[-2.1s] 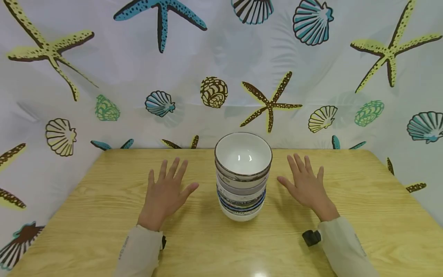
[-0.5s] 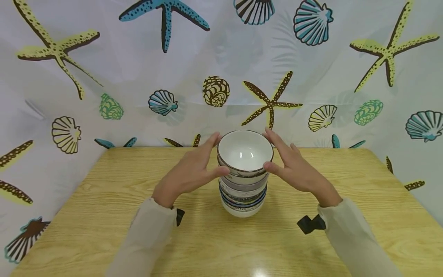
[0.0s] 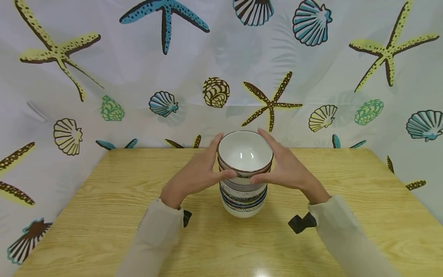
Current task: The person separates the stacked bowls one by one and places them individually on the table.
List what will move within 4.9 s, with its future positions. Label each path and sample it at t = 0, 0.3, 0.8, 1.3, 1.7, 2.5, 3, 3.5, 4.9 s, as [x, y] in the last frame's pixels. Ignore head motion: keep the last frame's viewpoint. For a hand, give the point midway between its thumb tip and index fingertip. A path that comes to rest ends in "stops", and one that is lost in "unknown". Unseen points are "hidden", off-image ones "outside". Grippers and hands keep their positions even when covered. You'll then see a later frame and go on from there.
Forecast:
white bowl with brown rim: [245, 153] [245, 153] [245, 154] [245, 154] [244, 154] [254, 142] [272, 136] [292, 140] [304, 175]
left hand: [216, 149] [219, 152] [220, 154] [221, 153] [219, 154] [221, 154] [222, 156] unknown
right hand: [239, 150] [238, 149] [236, 149] [237, 150] [237, 149] [245, 139] [263, 134] [280, 136] [290, 169]

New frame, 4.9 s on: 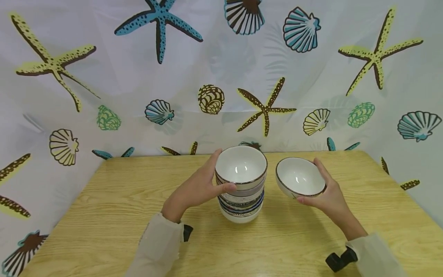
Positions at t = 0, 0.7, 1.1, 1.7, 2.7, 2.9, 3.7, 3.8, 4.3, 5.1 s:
white bowl with brown rim: [300, 178] [296, 190] [292, 195] [289, 197] [289, 200] stops
right hand: [287, 173] [282, 183] [279, 187] [276, 189] [276, 193] [277, 193] [277, 194] [277, 194] [278, 185] [270, 170]

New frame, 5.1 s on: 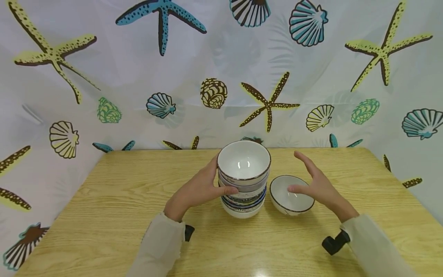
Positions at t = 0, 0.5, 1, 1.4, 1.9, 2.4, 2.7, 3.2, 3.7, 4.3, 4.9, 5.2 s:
white bowl with brown rim: [244, 162] [244, 162] [244, 162] [244, 162] [243, 161] [243, 162] [243, 162] [243, 161] [249, 154] [258, 151] [274, 149] [287, 148]
right hand: [272, 166] [261, 157] [251, 152] [242, 151] [235, 154] [235, 156] [235, 156] [235, 156] [240, 149] [249, 147] [264, 144] [275, 145]

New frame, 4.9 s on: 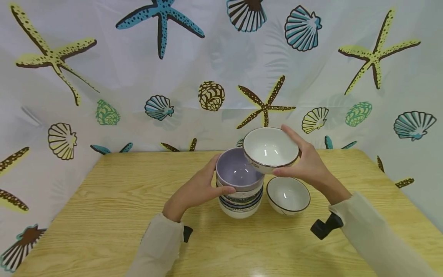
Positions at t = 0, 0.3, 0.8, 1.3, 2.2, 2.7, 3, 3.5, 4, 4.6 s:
white bowl with brown rim: [271, 150] [283, 150] [299, 156] [313, 163] [330, 176] [335, 183] [336, 188] [337, 193] [335, 194] [333, 195]
right hand: [260, 146] [271, 146] [286, 152] [299, 159] [314, 170] [318, 177] [319, 180] [319, 185] [318, 185] [316, 187]

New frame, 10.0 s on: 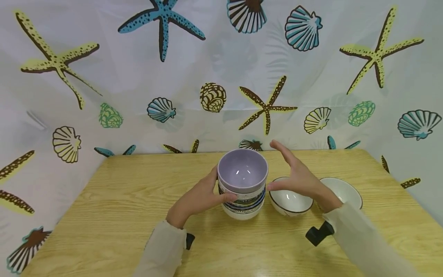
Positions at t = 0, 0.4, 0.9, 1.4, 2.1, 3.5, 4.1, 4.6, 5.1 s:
lavender bowl: [242, 170] [242, 170] [242, 170] [242, 170] [243, 170] [260, 158] [282, 154] [305, 159] [328, 167]
right hand: [251, 160] [240, 162] [235, 164] [234, 164] [235, 164] [251, 154] [271, 151] [292, 155] [312, 163]

